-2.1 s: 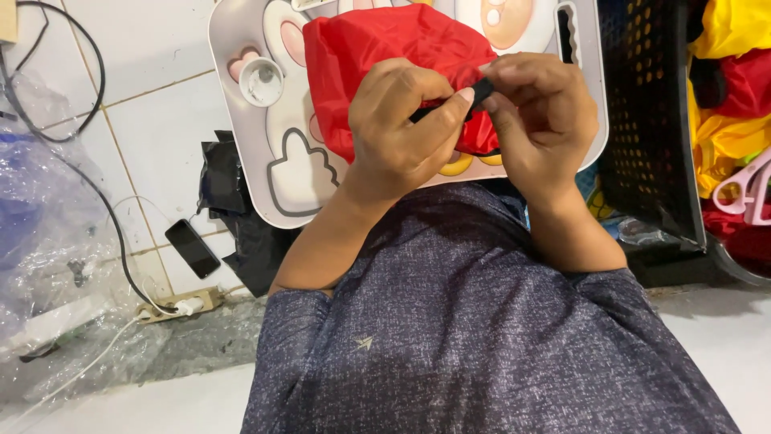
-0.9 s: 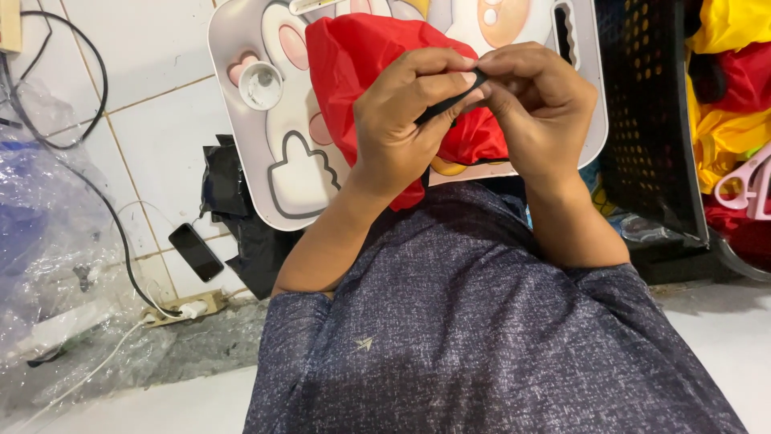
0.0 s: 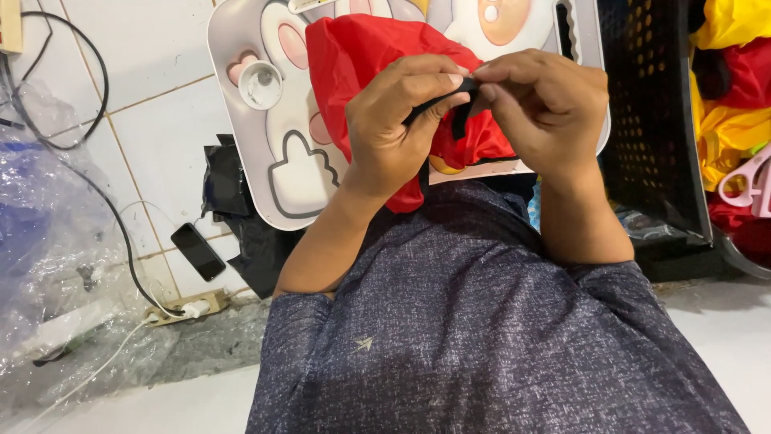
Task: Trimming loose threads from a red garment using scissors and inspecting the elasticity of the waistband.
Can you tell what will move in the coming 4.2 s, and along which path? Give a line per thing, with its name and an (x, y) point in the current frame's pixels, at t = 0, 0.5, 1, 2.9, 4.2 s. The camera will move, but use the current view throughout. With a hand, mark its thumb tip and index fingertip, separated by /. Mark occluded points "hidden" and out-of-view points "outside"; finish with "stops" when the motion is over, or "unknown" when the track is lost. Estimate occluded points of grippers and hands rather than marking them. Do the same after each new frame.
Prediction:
red garment with black trim: (388, 58) (395, 58) (391, 55) (459, 118) (441, 126)
pink-handled scissors: (761, 166) (761, 166) (761, 166) outside (501, 134)
left hand: (468, 99)/(457, 89) (465, 104)/(457, 90) (463, 86)/(450, 72) (443, 56)/(434, 33) (420, 66)/(418, 51)
right hand: (481, 90)/(485, 78) (485, 94)/(496, 86) (465, 101)/(494, 97) (748, 173)/(749, 215) (489, 204)/(510, 158)

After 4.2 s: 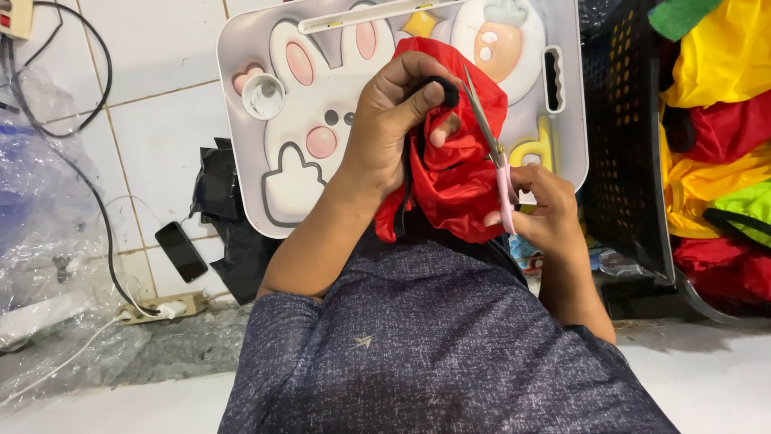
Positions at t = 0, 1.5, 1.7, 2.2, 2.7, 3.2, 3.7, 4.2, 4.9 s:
pink-handled scissors: (499, 163) (501, 170) (493, 170) (489, 172) (497, 174) (489, 173) (488, 171) (490, 170) (560, 171)
left hand: (439, 93)/(438, 80) (440, 98)/(441, 80) (440, 99)/(440, 82) (439, 99)/(439, 82) (438, 99)/(436, 84) (443, 99)/(440, 83) (441, 101)/(438, 86) (435, 98)/(433, 83) (452, 110)/(449, 89)
right hand: (481, 226)/(503, 186) (479, 235)/(500, 201) (476, 231)/(499, 201) (475, 235)/(494, 204) (476, 234)/(496, 201) (471, 235)/(497, 202) (470, 232)/(493, 199) (471, 220)/(497, 197) (518, 205)/(550, 183)

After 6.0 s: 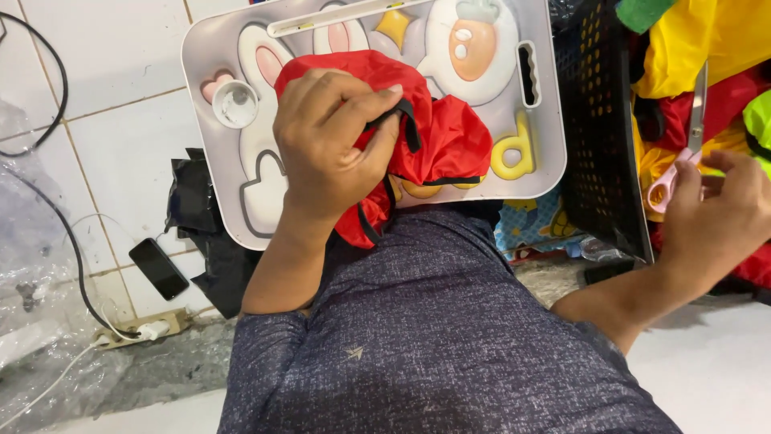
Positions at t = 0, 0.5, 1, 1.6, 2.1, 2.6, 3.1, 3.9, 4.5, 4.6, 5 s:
red garment with black trim: (410, 145) (395, 100) (397, 103) (397, 100) (394, 87) (385, 86) (371, 92) stops
left hand: (393, 99)/(394, 101) (431, 130)/(433, 132) (404, 114)/(397, 134) (419, 125)/(412, 138) (337, 96)/(341, 112) (353, 139)/(329, 88) (410, 143)/(412, 135) (388, 127)/(379, 128) (393, 135)/(382, 132) stops
right hand: (687, 158)/(705, 159) (469, 136)/(477, 130) (486, 122)/(494, 127) (448, 126)/(453, 132) (511, 110)/(513, 130) (457, 131)/(465, 123) (433, 143)/(435, 143) (453, 140)/(462, 144) (445, 148)/(465, 138) (442, 153)/(463, 136) (448, 135)/(454, 137)

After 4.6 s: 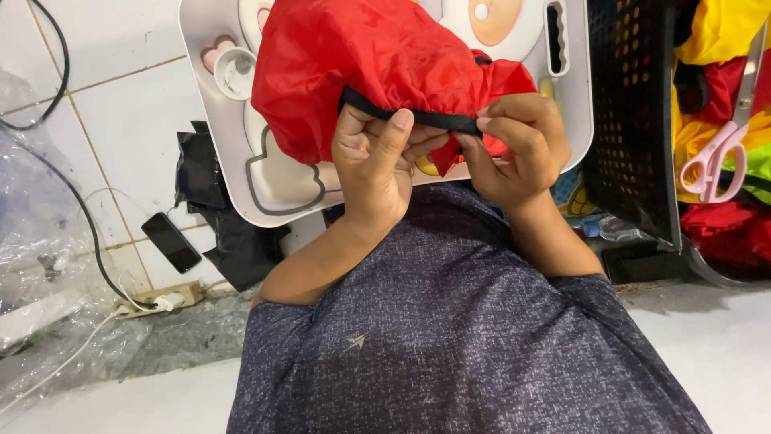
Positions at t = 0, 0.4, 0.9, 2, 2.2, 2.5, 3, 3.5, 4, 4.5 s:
left hand: (403, 117)/(390, 111) (403, 121)/(389, 108) (412, 131)/(402, 110) (429, 116)/(444, 107) (448, 110)/(448, 107) (438, 110)/(434, 118) (453, 126)/(443, 119) (456, 116)/(451, 116) (450, 101)/(447, 109) (455, 106)/(454, 113)
right hand: (457, 136)/(482, 116) (465, 115)/(472, 117) (462, 113)/(463, 120) (463, 116)/(492, 125) (470, 126)/(497, 122) (482, 116)/(510, 102) (473, 125)/(484, 108) (494, 96)/(498, 112) (475, 104)/(476, 111) (480, 113)/(486, 108)

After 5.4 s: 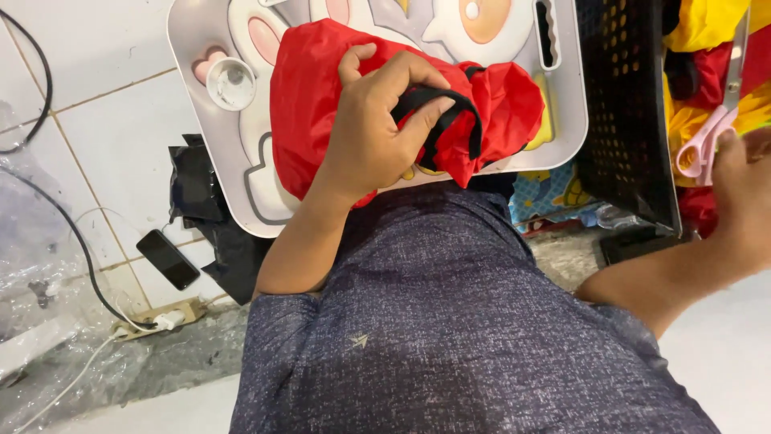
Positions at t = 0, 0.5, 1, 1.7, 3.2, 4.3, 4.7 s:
red garment with black trim: (404, 102) (396, 112) (400, 112) (390, 108) (392, 107) (387, 116) (391, 117)
pink-handled scissors: (725, 115) (731, 116) (647, 131) (510, 155) (504, 151) outside (750, 117)
left hand: (446, 106)/(440, 97) (443, 96)/(437, 86) (442, 84)/(431, 78) (438, 87)/(431, 75) (438, 91)/(431, 79) (418, 96)/(440, 89) (425, 112)/(428, 100)
right hand: (734, 130)/(735, 147) (707, 164)/(725, 165) (770, 211)/(753, 231) (509, 218)/(511, 180) (495, 207)/(508, 172) (750, 151)/(769, 166) (745, 167)/(769, 158)

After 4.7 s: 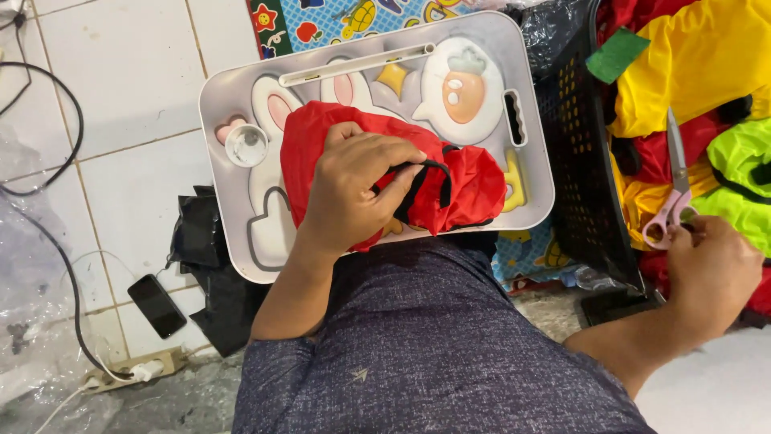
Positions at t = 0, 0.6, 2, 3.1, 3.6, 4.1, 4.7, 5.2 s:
red garment with black trim: (392, 171) (385, 165) (377, 110) (373, 135) (374, 137) (372, 139) (374, 143) (381, 153)
pink-handled scissors: (679, 188) (662, 190) stops
left hand: (418, 168)/(421, 159) (415, 177)/(417, 178) (336, 255)/(333, 237) (362, 164)/(387, 177) (372, 166)/(392, 188) (349, 176)/(365, 193) (413, 195)/(408, 185) (381, 172)/(381, 188)
right hand: (682, 228)/(700, 221) (467, 164)/(464, 171) (469, 132)/(484, 141) (442, 157)/(458, 164) (461, 142)/(461, 156) (485, 143)/(486, 158) (444, 158)/(452, 153) (455, 165)/(454, 155)

